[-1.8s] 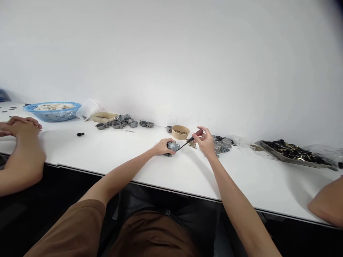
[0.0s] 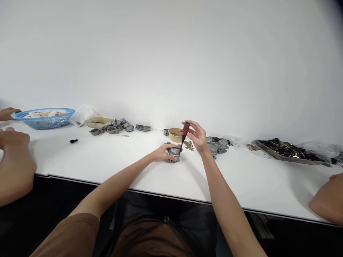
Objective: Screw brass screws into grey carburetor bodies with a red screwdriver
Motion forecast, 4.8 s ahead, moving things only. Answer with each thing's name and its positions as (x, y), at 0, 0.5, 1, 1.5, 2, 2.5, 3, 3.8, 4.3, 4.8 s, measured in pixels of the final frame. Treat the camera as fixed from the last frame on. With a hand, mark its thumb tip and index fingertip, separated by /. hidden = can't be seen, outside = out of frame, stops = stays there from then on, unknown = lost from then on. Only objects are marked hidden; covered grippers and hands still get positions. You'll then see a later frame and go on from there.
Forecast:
left hand: (177, 159)/(181, 148) (177, 159)/(181, 148) (177, 160)/(181, 148) (177, 160)/(181, 148) (177, 160)/(181, 148) (177, 160)/(181, 148) (177, 160)/(181, 148) (177, 160)/(181, 148) (177, 158)/(181, 147) (169, 156)/(175, 145)
right hand: (186, 133)/(186, 122) (184, 132)/(186, 121) (186, 131)/(188, 122) (183, 131)/(189, 121) (182, 131)/(187, 120) (184, 131)/(188, 121) (184, 133)/(186, 122) (183, 133)/(186, 121) (183, 132)/(187, 122) (186, 129)/(193, 118)

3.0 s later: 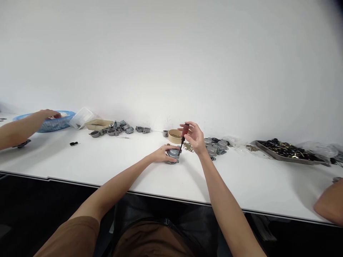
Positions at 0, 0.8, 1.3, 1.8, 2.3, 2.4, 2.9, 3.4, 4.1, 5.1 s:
left hand: (177, 161)/(180, 150) (177, 161)/(181, 150) (177, 159)/(180, 149) (169, 157)/(175, 147) (170, 159)/(174, 147) (170, 159)/(174, 147) (170, 159)/(174, 148) (171, 159)/(174, 148) (173, 159)/(175, 148) (175, 161)/(176, 147)
right hand: (183, 134)/(185, 123) (182, 134)/(185, 123) (182, 134)/(186, 124) (185, 130)/(191, 120) (180, 133)/(185, 122) (178, 134)/(184, 123) stops

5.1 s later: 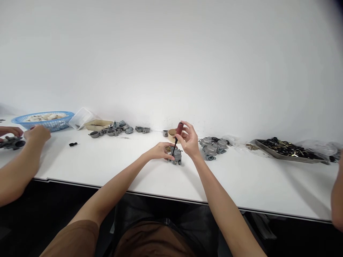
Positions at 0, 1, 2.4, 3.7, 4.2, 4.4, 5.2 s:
right hand: (177, 134)/(181, 123) (179, 134)/(180, 123) (182, 133)/(187, 126) stops

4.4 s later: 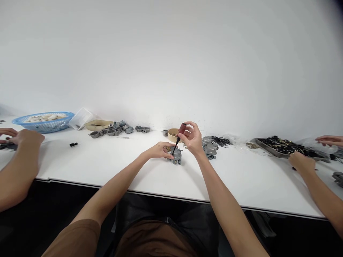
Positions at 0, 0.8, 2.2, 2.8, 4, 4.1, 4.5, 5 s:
red-handled screwdriver: (178, 138) (179, 138) (178, 139) (179, 139) (182, 146) (183, 148) (184, 153) (184, 153)
left hand: (173, 159)/(177, 147) (173, 161)/(178, 147) (175, 161)/(179, 147) (175, 162)/(179, 147) (174, 162)/(180, 147) (174, 162)/(180, 147) (174, 161)/(178, 146) (173, 160)/(174, 137)
right hand: (179, 134)/(185, 124) (179, 135)/(185, 125) (178, 136)/(181, 123) (178, 134)/(181, 123) (181, 150)/(178, 145) (180, 152)/(176, 148) (179, 143)/(176, 137) (174, 159)/(170, 134)

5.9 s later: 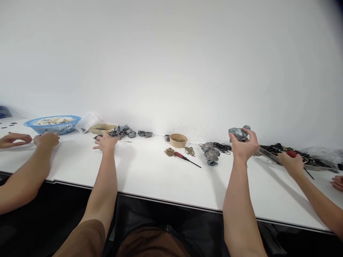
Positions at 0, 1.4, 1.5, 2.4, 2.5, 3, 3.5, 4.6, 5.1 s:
grey carburetor body: (100, 141) (168, 161) stops
grey carburetor bowl cover: (148, 134) (148, 134) (148, 134) (154, 133) (162, 136) (173, 142) (169, 154) stops
left hand: (119, 138)/(109, 134) (161, 146)/(164, 139) (146, 133)/(147, 129) (152, 133)/(150, 135) (161, 135)/(160, 137) (165, 144)/(165, 149) (163, 154)/(164, 154) (159, 149)/(160, 149) (163, 147)/(164, 147)

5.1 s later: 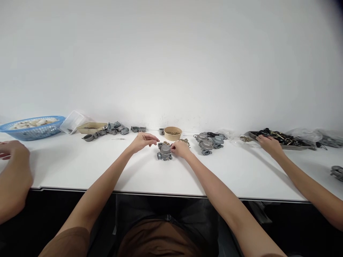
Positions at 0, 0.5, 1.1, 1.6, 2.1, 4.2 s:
left hand: (158, 142)/(159, 141) (162, 151)/(163, 149) (164, 152)/(164, 154) (163, 153)/(165, 155) (162, 154)/(164, 156) (165, 157)/(168, 143)

